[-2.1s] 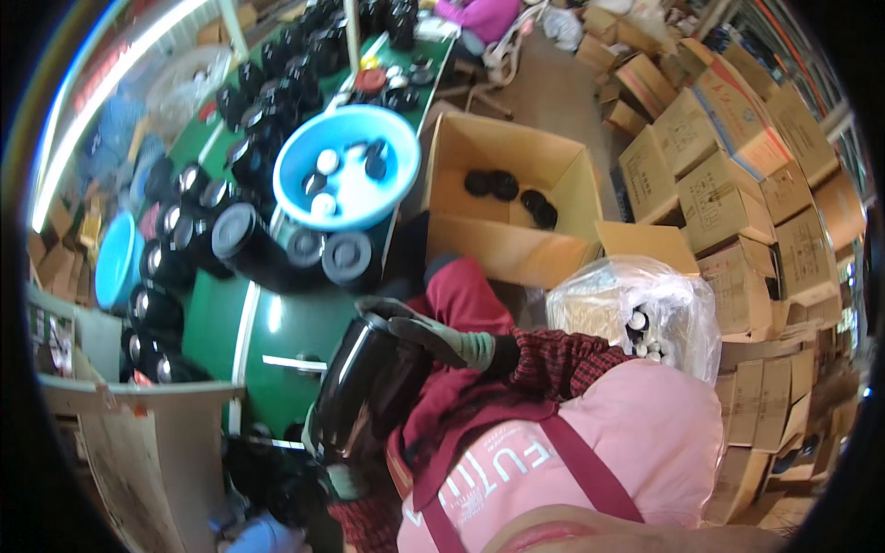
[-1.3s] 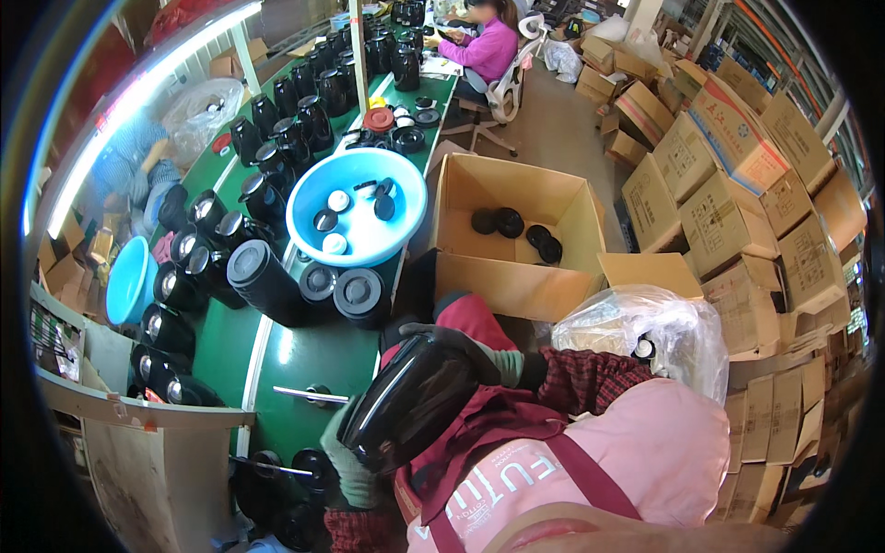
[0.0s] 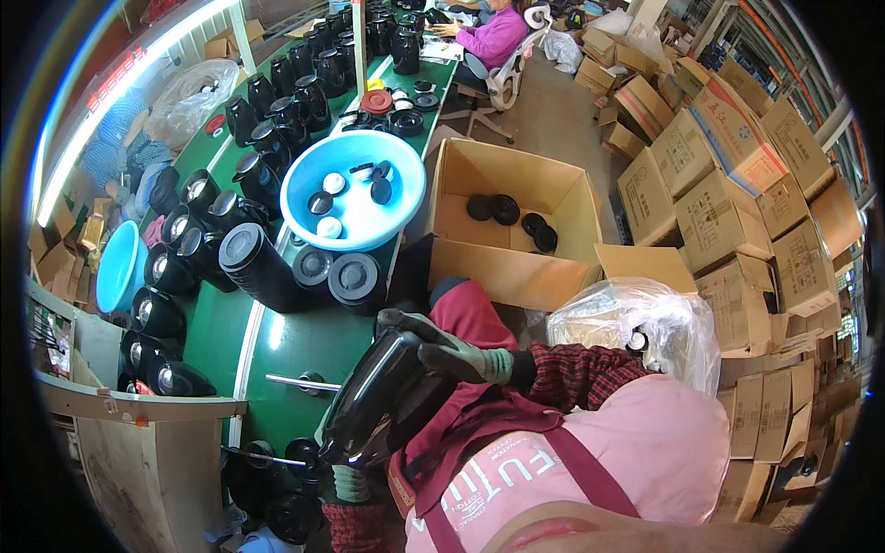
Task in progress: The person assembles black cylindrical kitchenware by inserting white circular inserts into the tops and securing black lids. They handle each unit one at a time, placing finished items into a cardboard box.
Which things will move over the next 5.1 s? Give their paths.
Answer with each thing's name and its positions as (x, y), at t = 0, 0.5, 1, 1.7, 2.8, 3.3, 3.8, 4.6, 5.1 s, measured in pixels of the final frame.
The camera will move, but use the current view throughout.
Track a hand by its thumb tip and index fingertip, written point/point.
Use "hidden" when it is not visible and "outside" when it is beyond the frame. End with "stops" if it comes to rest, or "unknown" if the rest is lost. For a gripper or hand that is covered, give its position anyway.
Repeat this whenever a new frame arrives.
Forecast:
glossy black thermos jug: (383, 398) (392, 385) (379, 376) (429, 350) (450, 363) (446, 357) (449, 354) (444, 374) (444, 374)
metal T-handle tool: (310, 384) (310, 384) (310, 384) (310, 384) (303, 384) (430, 315) (428, 335) (415, 338) (397, 371)
left hand: (362, 419)/(346, 397) (363, 413)/(344, 386) (350, 432)/(332, 408) (415, 397)/(362, 334) (319, 395)/(304, 361) (421, 336)/(414, 306) (419, 347)/(417, 321) (397, 302)/(379, 285) (408, 359)/(402, 357)
right hand: (419, 342)/(388, 316) (423, 326)/(393, 318) (428, 338)/(401, 301) (443, 352)/(423, 327) (423, 340)/(417, 319) (459, 267)/(428, 271) (446, 292)/(437, 318) (403, 291)/(395, 283) (367, 338)/(375, 338)

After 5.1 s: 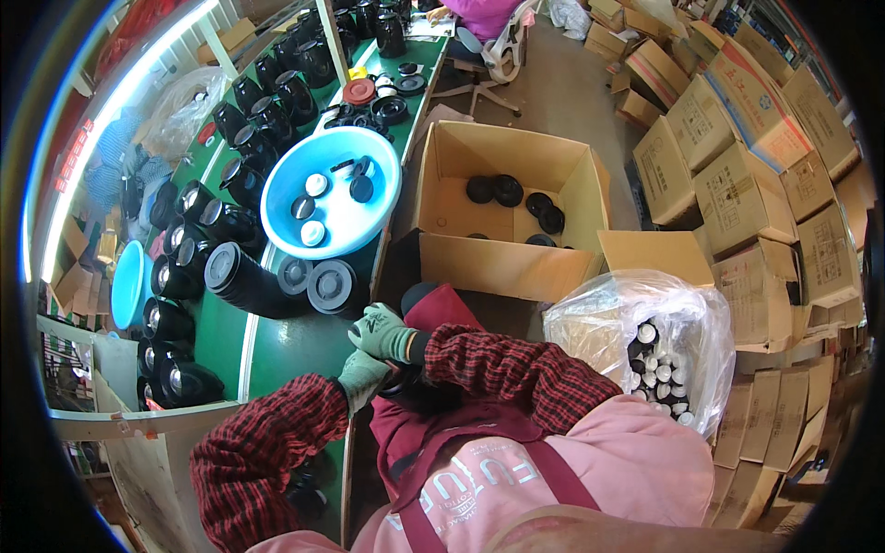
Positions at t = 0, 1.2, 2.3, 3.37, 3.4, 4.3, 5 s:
glossy black thermos jug: (419, 384) (419, 384) (419, 384) (419, 384) (419, 384) (415, 369) (320, 388)
metal T-handle tool: (389, 368) (415, 366) (384, 349) (380, 363) (381, 364) (337, 309) (304, 343)
left hand: (391, 362)/(387, 358) (408, 363)/(423, 350) (384, 350)/(384, 360) (370, 376)/(365, 360) (370, 375)/(367, 358) (413, 386)/(378, 353) (310, 396)/(309, 383)
right hand: (353, 339)/(363, 338) (414, 382)/(424, 376) (361, 334)/(352, 327) (359, 345)/(376, 338) (363, 346)/(382, 339) (362, 319)/(359, 312) (328, 372)/(314, 348)

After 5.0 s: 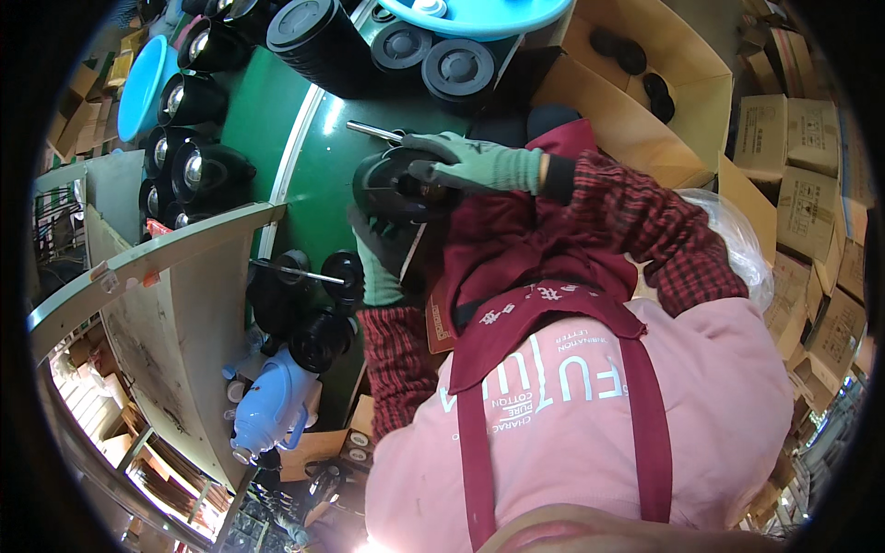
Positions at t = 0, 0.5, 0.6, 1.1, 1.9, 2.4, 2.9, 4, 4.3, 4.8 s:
glossy black thermos jug: (398, 198) (369, 195) (371, 188) (374, 188) (365, 190) (371, 179) (377, 193) (379, 208) (389, 207) (298, 141)
black and white stopper lid: (430, 6) (426, 2) (426, 2) outside (352, 183) (362, 174) (369, 183) (374, 207) (380, 208) (265, 141)
left hand: (376, 205)/(372, 188) (326, 184)/(340, 164) (324, 189)/(341, 166) (328, 187)/(335, 167) (368, 205)/(319, 166) (373, 197)/(330, 148) (378, 179)/(374, 150) (368, 235)/(363, 174) (377, 238)/(367, 178) (275, 162)/(259, 111)
right hand: (421, 179)/(402, 143) (387, 27)/(373, 8) (406, 9)/outside (418, 23)/outside (391, 208)/(388, 167) (392, 201)/(390, 164) (396, 202)/(394, 163) (397, 188)/(381, 162) (408, 192)/(390, 166) (438, 231)/(429, 201)

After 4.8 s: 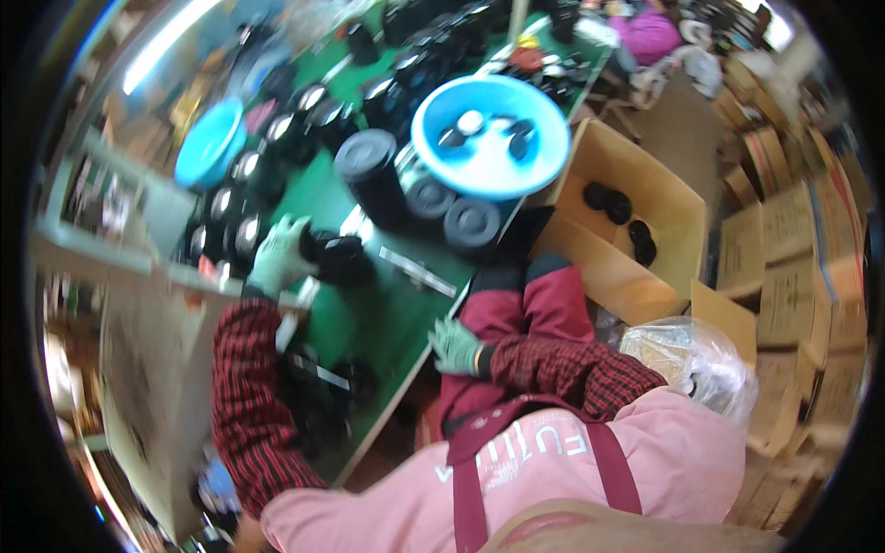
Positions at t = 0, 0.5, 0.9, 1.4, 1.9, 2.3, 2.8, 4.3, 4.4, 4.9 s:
glossy black thermos jug: (336, 257) (316, 187) stops
glossy black thermos jug: (253, 235) (253, 235) (277, 261) (366, 329) (451, 315) (446, 350) (430, 361) (421, 346) (423, 354) (444, 352)
black and white stopper lid: (312, 247) (298, 167) stops
round black base cap: (472, 221) (472, 221) (472, 221) (472, 221) (472, 221) (472, 221) (472, 221) (451, 283) (455, 300) (485, 307)
left hand: (312, 269)/(309, 221) (280, 212)/(242, 192) (279, 251)/(267, 228) (352, 369)/(363, 346) (395, 358)/(386, 331) (408, 371)/(403, 348) (420, 393)/(409, 368) (401, 389)/(401, 374) (399, 401)/(398, 385) (427, 381)/(421, 359)
right hand: (436, 362)/(431, 335) (435, 359)/(425, 340) (437, 363)/(426, 338) (410, 366)/(384, 321) (491, 318)/(490, 286) (508, 315)/(491, 296) (482, 288)/(470, 276) (461, 314)/(441, 248) (470, 330)/(448, 261) (490, 350)/(473, 276)

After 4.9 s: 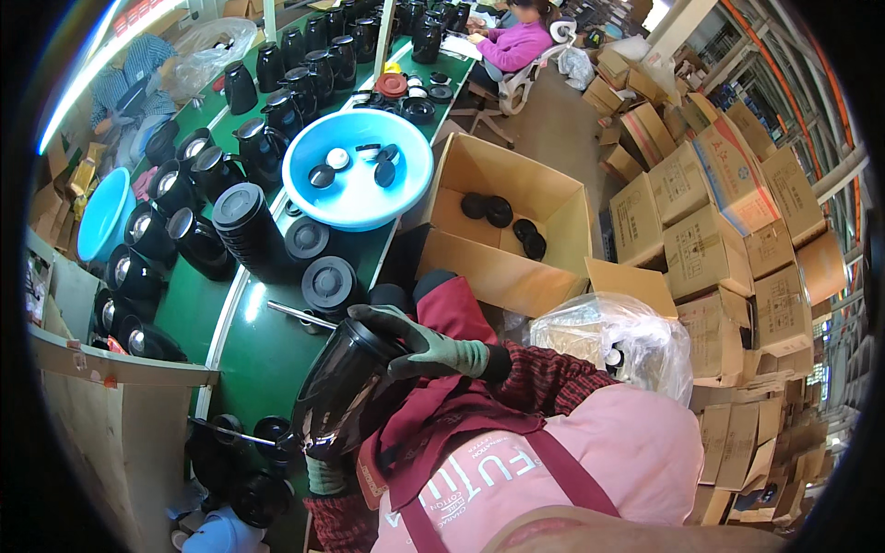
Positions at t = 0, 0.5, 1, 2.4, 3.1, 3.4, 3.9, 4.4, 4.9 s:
glossy black thermos jug: (346, 390) (359, 393) (359, 390) (351, 384) (360, 391) (359, 388) (363, 392) (366, 385) (360, 393)
round black base cap: (375, 337) (389, 334) (391, 331) (380, 315) (388, 337) (389, 334) (397, 337) (391, 333) (389, 340)
left hand: (346, 423)/(334, 403) (367, 426)/(355, 398) (363, 429)/(351, 401) (368, 407)/(357, 377) (354, 413)/(339, 383) (360, 410)/(344, 380) (364, 412)/(347, 382) (362, 408)/(345, 380) (357, 418)/(338, 390)
right hand: (388, 378)/(354, 310) (388, 338)/(361, 310) (381, 338)/(358, 309) (399, 346)/(364, 293) (397, 364)/(364, 311) (403, 356)/(368, 306) (405, 362)/(375, 317) (402, 356)/(372, 312) (389, 351)/(362, 312)

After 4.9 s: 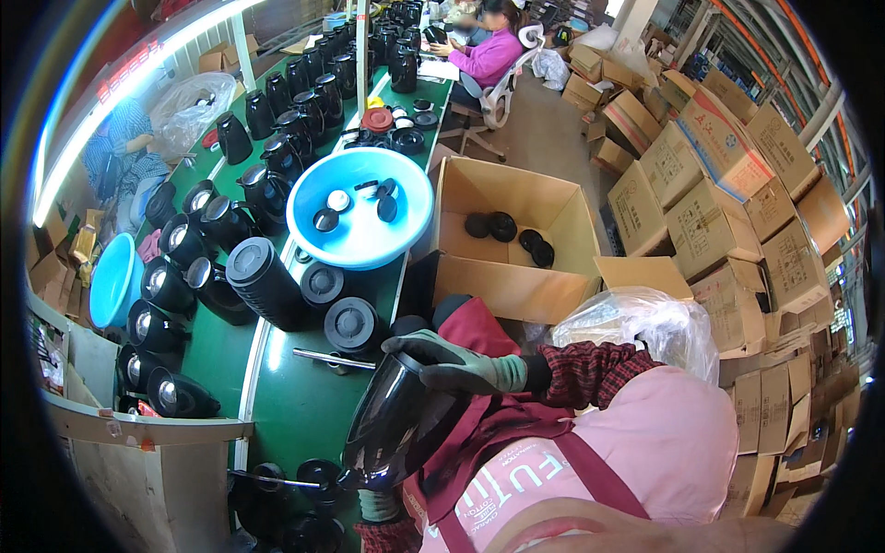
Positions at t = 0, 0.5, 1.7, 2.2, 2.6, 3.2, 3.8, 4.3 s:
glossy black thermos jug: (398, 422) (398, 418) (383, 405) (390, 419) (395, 427) (420, 413) (404, 415) (413, 404)
round black base cap: (420, 366) (424, 363) (410, 338) (421, 354) (423, 389) (451, 357) (434, 352) (447, 345)
left hand: (396, 446)/(375, 421) (393, 446)/(371, 421) (403, 440)/(373, 406) (393, 460)/(364, 433) (413, 448)/(385, 416) (399, 450)/(389, 433) (381, 460)/(352, 434) (380, 427)/(364, 403)
right hand: (423, 377)/(390, 344) (434, 380)/(400, 343) (418, 365)/(386, 320) (436, 370)/(401, 333) (445, 424)/(401, 366) (429, 345)/(406, 343) (423, 347)/(397, 336) (438, 341)/(403, 332)

